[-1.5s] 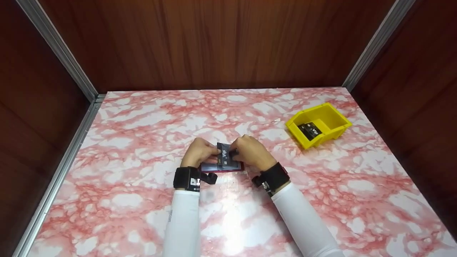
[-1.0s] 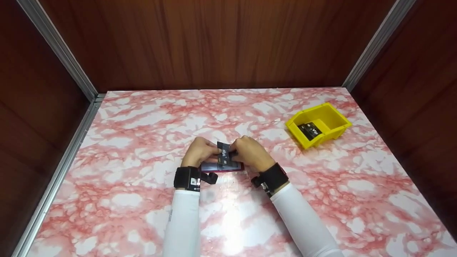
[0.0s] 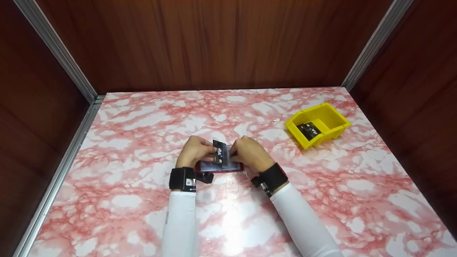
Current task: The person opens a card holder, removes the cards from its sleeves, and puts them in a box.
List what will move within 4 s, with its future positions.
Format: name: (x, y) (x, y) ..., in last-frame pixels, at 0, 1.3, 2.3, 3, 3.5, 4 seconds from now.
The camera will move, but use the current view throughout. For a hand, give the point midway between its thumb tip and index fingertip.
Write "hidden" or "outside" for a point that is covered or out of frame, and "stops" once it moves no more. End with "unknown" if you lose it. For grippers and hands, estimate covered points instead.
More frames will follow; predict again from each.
black VIP card: (220, 153) (214, 147) (224, 138) (226, 133) stops
left hand: (219, 147) (213, 142) (221, 133) (224, 129) (226, 130) (222, 130)
right hand: (233, 157) (233, 156) (233, 151) (234, 131) (236, 132) (238, 131)

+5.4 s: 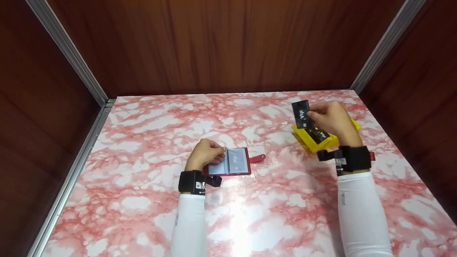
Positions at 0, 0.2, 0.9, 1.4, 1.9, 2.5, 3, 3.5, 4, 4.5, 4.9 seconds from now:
black VIP card: (302, 114) (312, 116) (329, 124) (325, 129) (321, 132) stops
right hand: (310, 110) (319, 111) (336, 120) (336, 122) (337, 114) (266, 133) (246, 157) (245, 159) (244, 159) (238, 162) (234, 163)

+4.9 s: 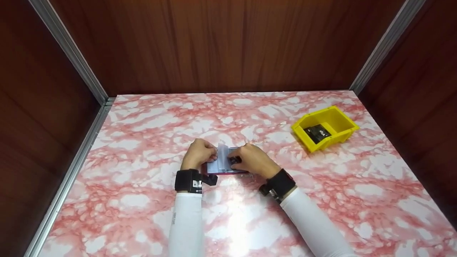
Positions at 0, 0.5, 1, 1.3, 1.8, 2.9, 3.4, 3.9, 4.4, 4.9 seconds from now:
left hand: (221, 149) (212, 148) (212, 147) (212, 147) (207, 146) (224, 146) (226, 154) stops
right hand: (233, 161) (232, 159) (234, 148) (230, 145) (219, 156) (243, 153) (242, 157) stops

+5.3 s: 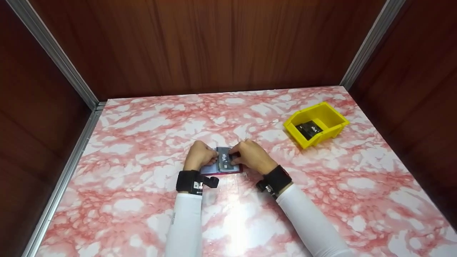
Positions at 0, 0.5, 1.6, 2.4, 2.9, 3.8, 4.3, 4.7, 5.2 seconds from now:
black VIP card: (225, 158) (224, 157) (224, 157) (223, 156) (219, 156) (208, 153) (211, 150) (218, 149) (226, 144)
left hand: (220, 153) (221, 151) (223, 150) (221, 149) (218, 150) (206, 145) (209, 144) (215, 142) (223, 138)
right hand: (232, 157) (232, 156) (233, 156) (232, 156) (234, 158) (234, 158) (235, 150) (234, 144) (235, 139)

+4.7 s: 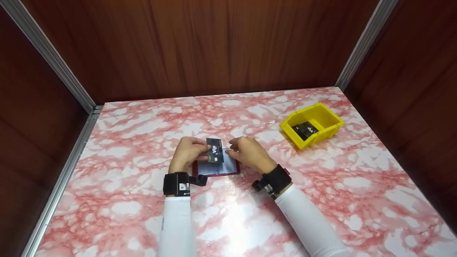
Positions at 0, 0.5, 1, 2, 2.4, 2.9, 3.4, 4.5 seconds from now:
black VIP card: (215, 151) (222, 146) (223, 144) (229, 139) (243, 129) (289, 109) (309, 112) (299, 127)
left hand: (212, 144) (220, 140) (220, 139) (219, 141) (218, 146) stops
right hand: (231, 145) (232, 141) (232, 139) (239, 134) (252, 124) (300, 105) (320, 105) (307, 120)

